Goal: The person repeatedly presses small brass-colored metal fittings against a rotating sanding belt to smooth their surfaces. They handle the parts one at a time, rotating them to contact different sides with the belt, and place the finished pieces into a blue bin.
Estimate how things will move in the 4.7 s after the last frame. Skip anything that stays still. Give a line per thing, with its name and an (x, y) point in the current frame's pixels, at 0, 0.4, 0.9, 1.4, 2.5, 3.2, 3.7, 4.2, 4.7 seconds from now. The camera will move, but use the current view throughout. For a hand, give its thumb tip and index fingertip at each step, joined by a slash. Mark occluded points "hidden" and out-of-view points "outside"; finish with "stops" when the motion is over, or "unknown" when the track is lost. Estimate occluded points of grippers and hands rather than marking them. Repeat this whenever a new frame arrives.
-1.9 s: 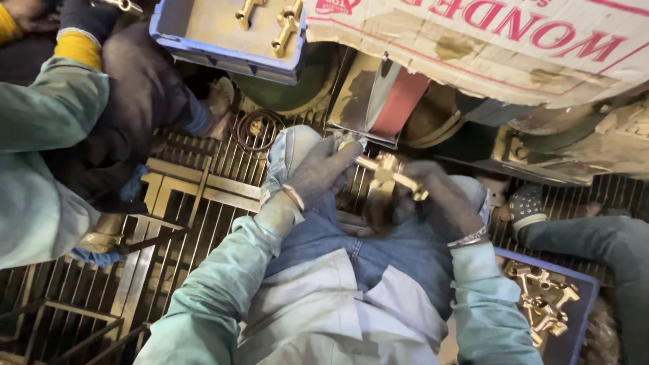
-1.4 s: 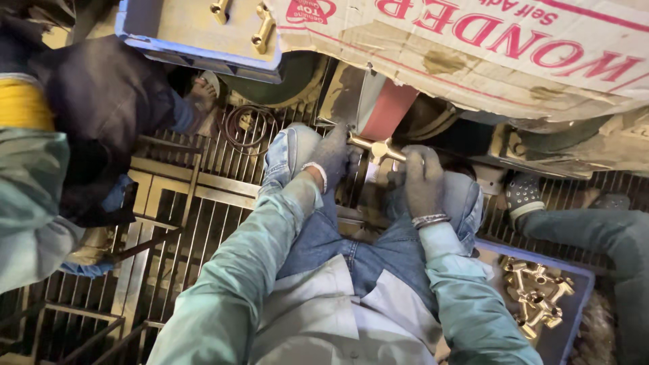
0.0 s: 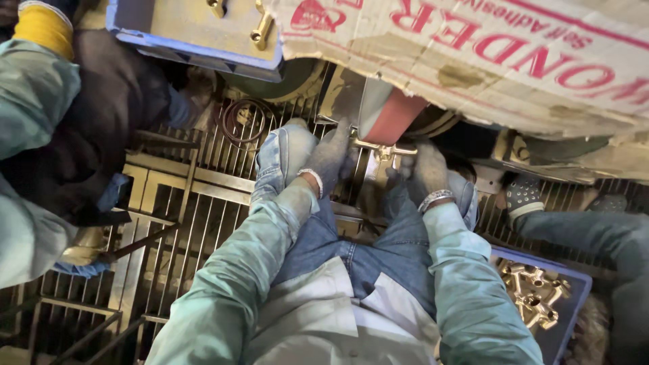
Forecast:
brass cross-shaped fitting: (385, 151) (399, 171) (356, 152) (356, 145) (353, 137) (374, 187) (389, 162) (381, 153) (385, 158)
left hand: (345, 119)/(357, 136) (361, 178)/(354, 144) (320, 147)/(319, 140) (327, 142)/(317, 138) (325, 110)/(327, 135) (330, 166)/(344, 171) (380, 175)/(379, 153) (375, 156)/(375, 152) (377, 156)/(374, 151)
right hand: (407, 153)/(408, 132) (443, 166)/(428, 162) (402, 147)/(382, 156) (383, 137)/(368, 135) (392, 135)/(380, 144) (363, 207)/(384, 173) (383, 177)/(402, 144) (382, 160)/(385, 141) (397, 141)/(386, 159)

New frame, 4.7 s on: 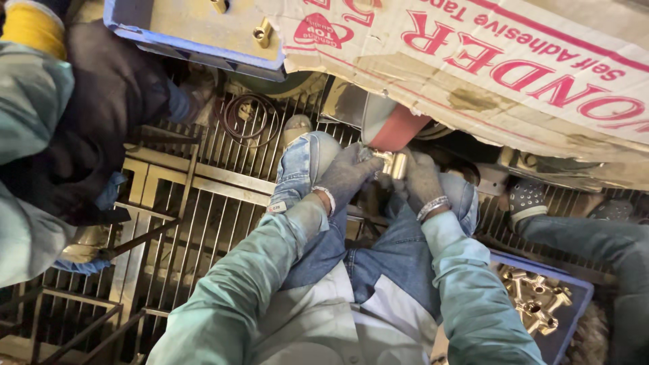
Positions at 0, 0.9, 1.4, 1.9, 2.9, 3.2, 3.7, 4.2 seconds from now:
brass cross-shaped fitting: (388, 162) (393, 228) (379, 166) (375, 158) (368, 154) (365, 154) (358, 197) (210, 44)
left hand: (380, 161)/(377, 155) (354, 170)/(358, 171) (349, 134)/(352, 155) (344, 122)/(350, 141) (333, 126)/(340, 145) (333, 121)/(341, 143) (334, 153)/(338, 141) (165, 39)/(197, 47)
right hand: (401, 145)/(390, 162) (413, 214)/(383, 201) (406, 160)/(401, 167) (399, 153)/(396, 153) (392, 151)/(389, 154) (392, 144)/(389, 150) (389, 230)/(403, 198) (491, 298)/(502, 304)

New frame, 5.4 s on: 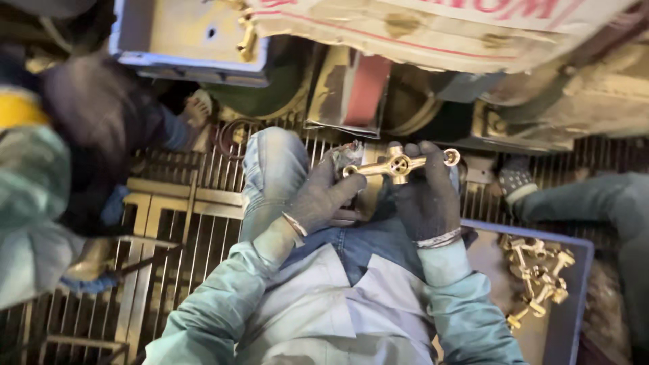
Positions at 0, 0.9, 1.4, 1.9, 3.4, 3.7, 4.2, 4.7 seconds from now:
brass cross-shaped fitting: (399, 164) (370, 174) (369, 161) (370, 140) (342, 143) (342, 137) (342, 138) (335, 135)
left hand: (358, 182)/(353, 155) (376, 200)/(353, 171) (337, 157)/(333, 146) (330, 118)/(337, 130) (308, 140)/(313, 143) (310, 131)/(314, 132) (325, 140)/(315, 141) (345, 135)/(324, 133)
right hand: (440, 155)/(428, 147) (374, 186)/(377, 146) (413, 163)/(394, 152) (405, 142)/(396, 141) (383, 142)/(374, 141) (380, 134)/(369, 138) (337, 149)/(331, 143) (341, 128)/(323, 132)

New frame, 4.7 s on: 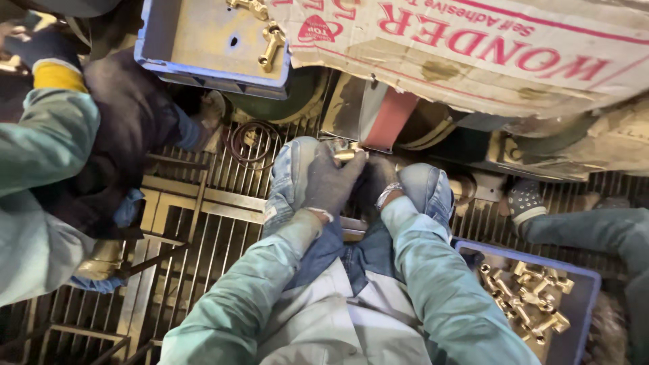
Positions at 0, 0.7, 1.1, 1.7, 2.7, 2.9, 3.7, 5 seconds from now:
brass cross-shaped fitting: (351, 153) (384, 162) (382, 160) (381, 159) (403, 181) (388, 169) (358, 153) (352, 169)
left hand: (362, 155)/(341, 151) (346, 128)/(361, 142) (346, 129)/(358, 141) (344, 128)/(355, 140) (371, 198)/(357, 156) (353, 183)/(347, 147) (330, 148)/(326, 149) (319, 141)/(329, 148)
right hand: (357, 145)/(339, 148) (416, 169)/(408, 164) (414, 163)/(406, 160) (404, 153)/(400, 143) (452, 170)/(427, 171) (438, 165)/(415, 160) (391, 137)/(370, 150) (395, 185)/(396, 164)

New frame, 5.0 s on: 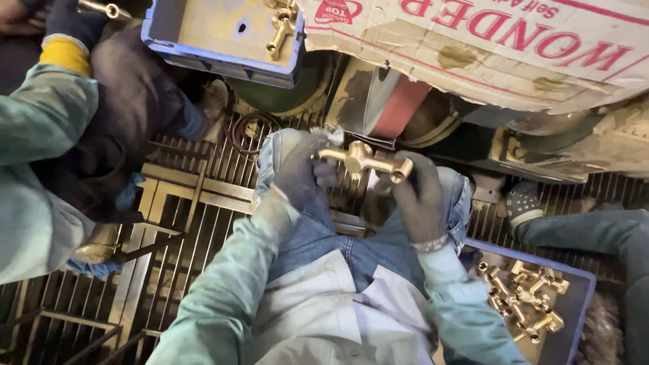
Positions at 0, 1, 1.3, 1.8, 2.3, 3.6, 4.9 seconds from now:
brass cross-shaped fitting: (357, 159) (385, 152) (384, 153) (384, 153) (387, 153) (362, 146) (362, 142)
left hand: (325, 131)/(335, 138) (353, 116)/(367, 138) (354, 124)/(365, 136) (349, 119)/(358, 138) (352, 121)/(360, 137) (340, 145)/(336, 135) (330, 120)/(334, 131)
right hand: (399, 176)/(401, 156) (421, 158)/(411, 155) (417, 153)/(408, 152) (406, 152)/(405, 145) (418, 140)/(408, 143) (384, 128)/(370, 137) (405, 147)/(389, 148)

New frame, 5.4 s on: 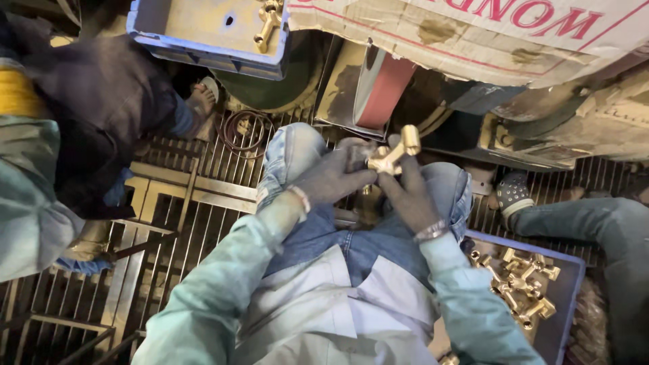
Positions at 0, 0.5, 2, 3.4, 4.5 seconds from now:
brass cross-shaped fitting: (385, 160) (374, 144) (378, 160) (359, 143) (379, 186)
left hand: (371, 174)/(366, 147) (369, 142)/(370, 142) (348, 130)/(351, 144) (331, 115)/(337, 132) (348, 206)/(348, 161)
right hand: (382, 173)/(390, 143) (375, 148)/(378, 134) (421, 153)/(397, 154) (383, 135)/(378, 142) (404, 189)/(411, 157)

